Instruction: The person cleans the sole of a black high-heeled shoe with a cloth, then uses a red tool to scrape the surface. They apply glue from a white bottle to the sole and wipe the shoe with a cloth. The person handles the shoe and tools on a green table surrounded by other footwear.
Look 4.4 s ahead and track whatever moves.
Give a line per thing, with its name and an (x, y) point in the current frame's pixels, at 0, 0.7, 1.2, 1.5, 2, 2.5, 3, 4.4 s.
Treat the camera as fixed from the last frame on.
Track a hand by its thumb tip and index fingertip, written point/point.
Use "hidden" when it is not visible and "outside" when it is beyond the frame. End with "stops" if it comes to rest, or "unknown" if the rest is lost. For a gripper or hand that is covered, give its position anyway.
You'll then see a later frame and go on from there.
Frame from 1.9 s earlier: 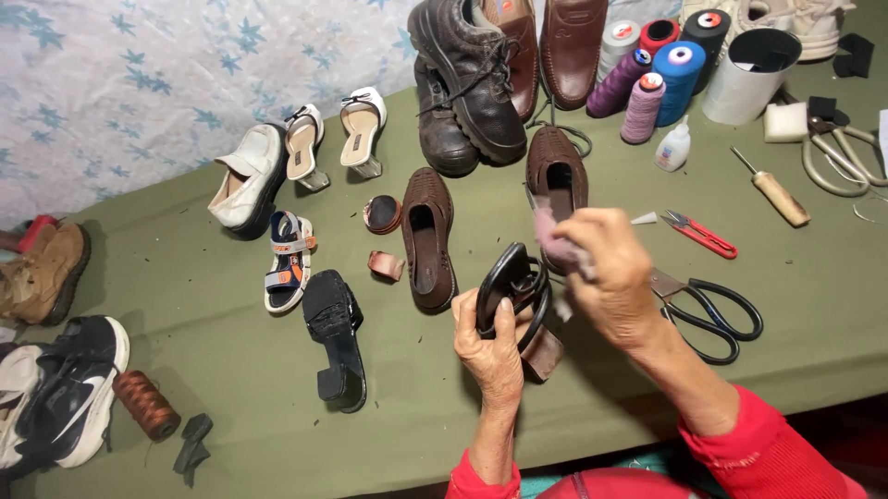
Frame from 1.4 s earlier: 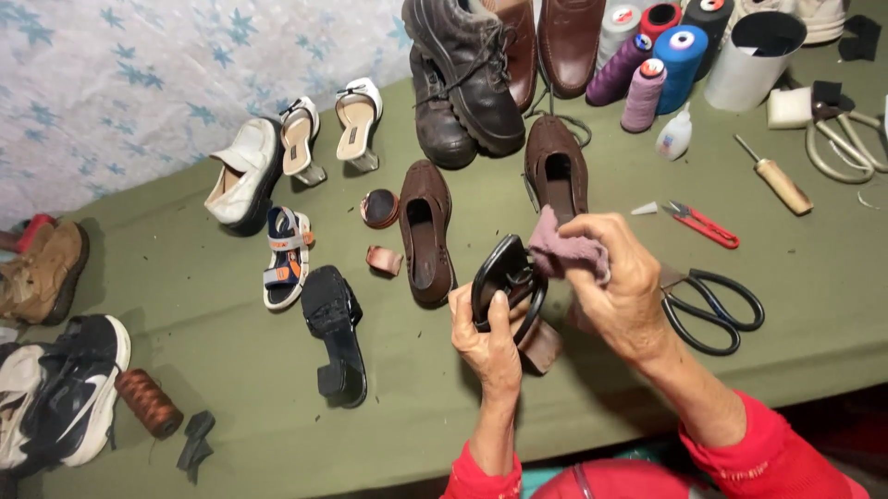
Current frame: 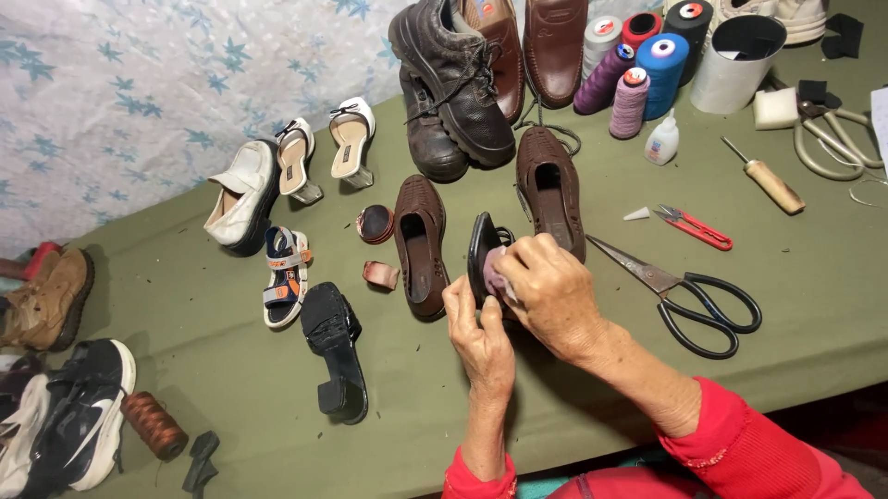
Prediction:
black strappy high-heeled sandal: (488, 274) (494, 287) (490, 297) (498, 309) (502, 333) (485, 313) (495, 338) (481, 378)
pink and white cloth: (498, 272) (542, 326) (527, 308) (621, 288) (519, 320) (505, 367) (557, 338) (532, 339)
left hand: (486, 300)/(477, 264) (470, 292)/(476, 296) (466, 309)/(469, 305) (462, 306)/(463, 308) (460, 283)/(461, 284) (445, 277)/(446, 285) (453, 284)/(444, 297) (457, 317)/(435, 334)
right hand: (505, 279)/(501, 271) (522, 299)/(525, 293) (524, 316)/(520, 303) (614, 260)/(618, 248) (514, 325)/(506, 309) (512, 369)/(505, 358) (580, 339)/(568, 326) (541, 347)/(522, 323)

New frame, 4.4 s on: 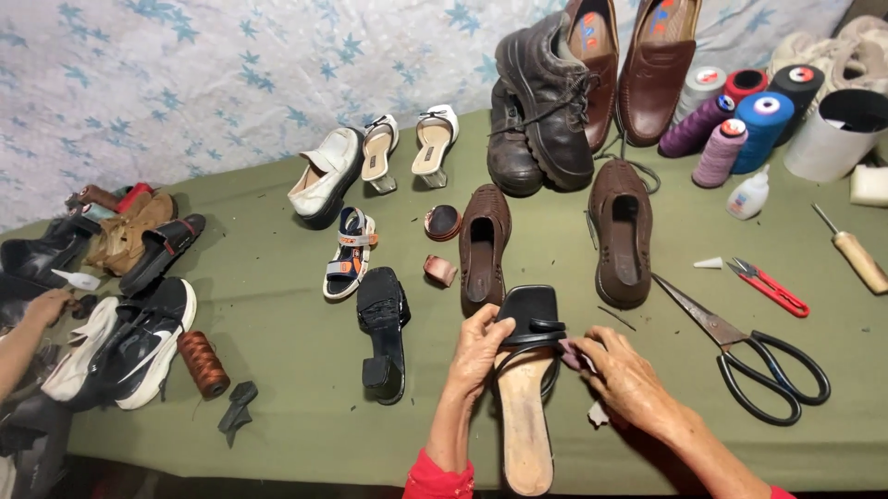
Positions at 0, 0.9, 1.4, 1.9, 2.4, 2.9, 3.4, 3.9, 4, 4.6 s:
black strappy high-heeled sandal: (526, 384) (524, 361) (499, 375) (359, 357) (326, 296) (402, 307) (351, 255) (272, 308) (276, 319) (402, 238)
pink and white cloth: (577, 362) (580, 343) (579, 350) (589, 353) (562, 354) stops
left hand: (513, 321)/(490, 332) (507, 297)/(507, 281) (462, 312)/(456, 296) (339, 313)/(332, 306) (293, 253)/(275, 259) (382, 265)/(367, 278) (318, 220)/(313, 228) (250, 273)/(247, 267) (257, 283)/(254, 280) (388, 187)/(382, 180)
right hand: (585, 372)/(570, 344) (582, 343)/(579, 327) (592, 356)/(590, 343) (596, 350)/(597, 350) (572, 353)/(573, 344) (570, 356)/(570, 348) stops

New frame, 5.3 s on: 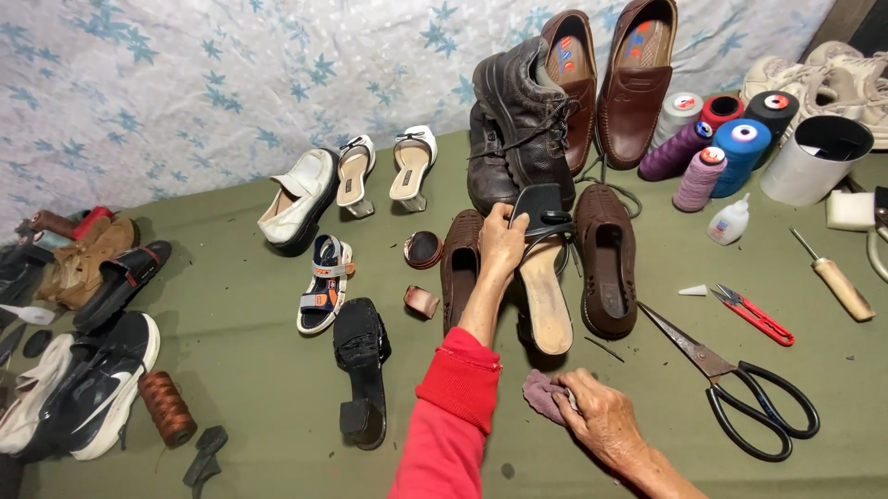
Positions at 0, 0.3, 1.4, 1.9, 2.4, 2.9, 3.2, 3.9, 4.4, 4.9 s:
black strappy high-heeled sandal: (542, 266) (539, 268) (358, 250) (373, 243) (383, 260) (376, 258) stops
pink and white cloth: (547, 396) (547, 401) (525, 383) (531, 368) (532, 362) (535, 366) (538, 380) (531, 386) (528, 387) (533, 400)
child's sandal with grey and orange straps: (323, 284) (323, 284) (323, 284) (323, 284) (323, 284) (323, 284) (334, 268) (296, 271) (288, 285) (288, 285)
left hand: (523, 216)/(519, 220) (520, 218)/(514, 215) (337, 207)/(330, 203) (353, 205)/(349, 210) (375, 226)/(372, 226) (359, 225)/(341, 224) (362, 283)/(339, 274) (295, 305)/(276, 304) (348, 375)/(311, 363) (376, 425)/(342, 426)
right hand: (559, 393)/(558, 385) (559, 393)/(558, 386) (546, 407)/(533, 385) (551, 403)/(536, 384) stops

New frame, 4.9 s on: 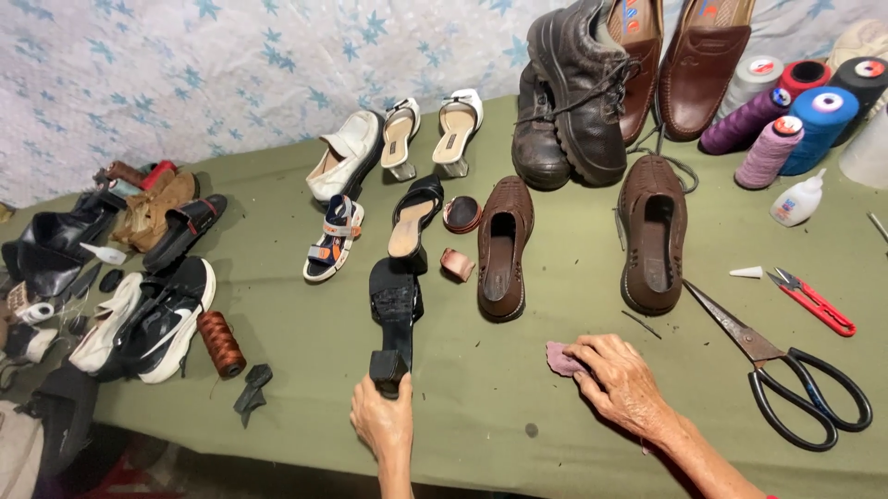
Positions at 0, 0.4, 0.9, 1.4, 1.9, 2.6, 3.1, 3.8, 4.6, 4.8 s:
black high-heeled sandal with worn sole: (395, 326) (393, 325) (360, 342) (399, 363) (565, 339) (547, 372) (563, 385) (562, 391) stops
pink and white cloth: (565, 359) (563, 361) (563, 361) (635, 389) stops
black rubber sole piece: (393, 276) (393, 276) (357, 296) (390, 288) (565, 267) (523, 305) (536, 323) (577, 293) (523, 330) (523, 330)
left hand: (407, 379)/(375, 377) (404, 387)/(354, 364) (373, 390)/(345, 384) (423, 443)/(395, 427) (576, 419)/(540, 394) (481, 339)/(539, 317) (500, 344)/(543, 323) (503, 358)/(534, 334) (508, 361)/(541, 342) (506, 360)/(532, 339)
right hand: (582, 372)/(569, 352) (581, 371)/(568, 352) (579, 369)/(567, 352) (579, 367)/(580, 329) (585, 359)/(577, 326) (577, 377)/(567, 354) (543, 360)/(564, 342) (598, 311)/(603, 322) (525, 365)/(535, 356) (538, 363)/(538, 358)

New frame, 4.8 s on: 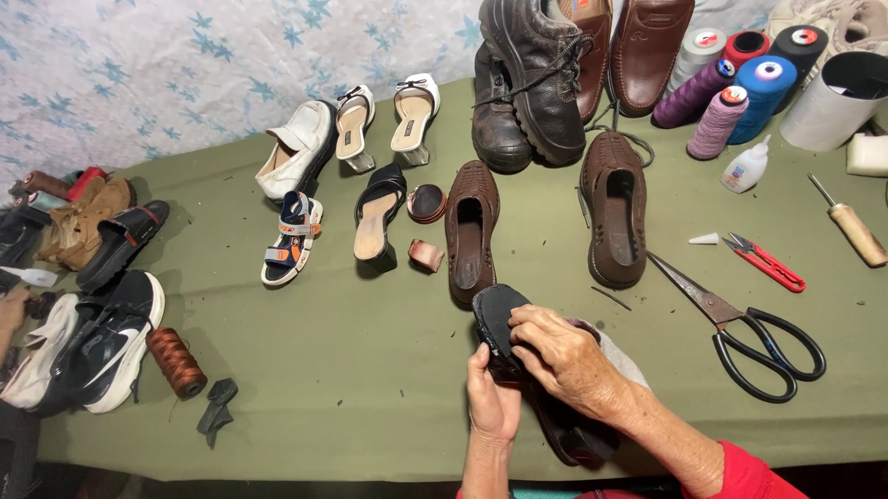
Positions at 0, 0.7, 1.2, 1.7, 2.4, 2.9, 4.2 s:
black high-heeled sandal with worn sole: (538, 374) (539, 377) (534, 375) (533, 375) (525, 370) (531, 377) (550, 356)
red thread snips: (767, 262) (767, 262) (767, 262) (767, 262) (767, 262) (757, 253) (614, 391)
black rubber sole piece: (499, 313) (502, 320) (502, 323) (502, 321) (491, 330) (495, 331) (500, 343)
left hand: (484, 345)/(508, 321) (503, 350)/(506, 322) (506, 348)/(494, 328) (507, 344)/(500, 323) (493, 355)/(481, 329) (503, 357)/(489, 333) (520, 370)/(500, 344)
right hand: (517, 345)/(517, 340) (534, 331)/(523, 320) (556, 314)/(550, 297) (545, 339)/(537, 310) (756, 367)/(762, 329) (750, 271)/(791, 263) (613, 414)/(585, 402)

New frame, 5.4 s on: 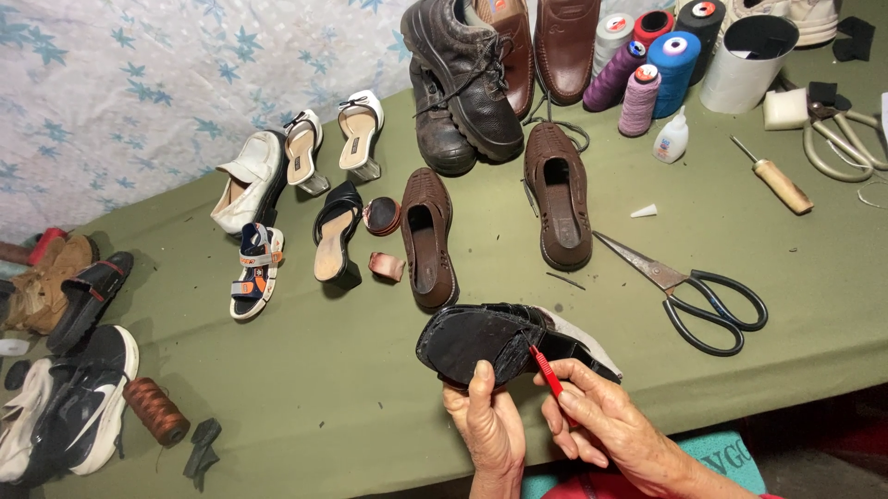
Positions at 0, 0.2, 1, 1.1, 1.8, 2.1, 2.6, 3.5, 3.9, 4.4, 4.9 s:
black high-heeled sandal with worn sole: (512, 348) (513, 346) (519, 345) (520, 345) (533, 303) (531, 309) (533, 313) (533, 317) (535, 319) stops
red thread snips: (549, 376) (549, 374) (549, 377) (549, 377) (563, 335) (562, 335) (563, 330) (564, 350) (564, 346) (566, 336) (567, 339)
black rubber sole piece: (465, 341) (464, 336) (468, 334) (468, 333) (482, 291) (480, 299) (484, 304) stops
left hand: (481, 366)/(464, 341) (481, 362)/(465, 333) (478, 357)/(462, 328) (479, 356)/(462, 328) (492, 317)/(480, 290) (492, 323)/(479, 298) (499, 329)/(487, 303) (496, 331)/(485, 309) stops
right hand: (558, 390)/(535, 382) (558, 389)/(535, 381) (555, 392)/(533, 384) (555, 387)/(532, 381) (569, 346)/(541, 337) (564, 347)/(538, 338) (565, 353)/(546, 329) (569, 361)/(536, 358) (568, 358)/(539, 352) stops

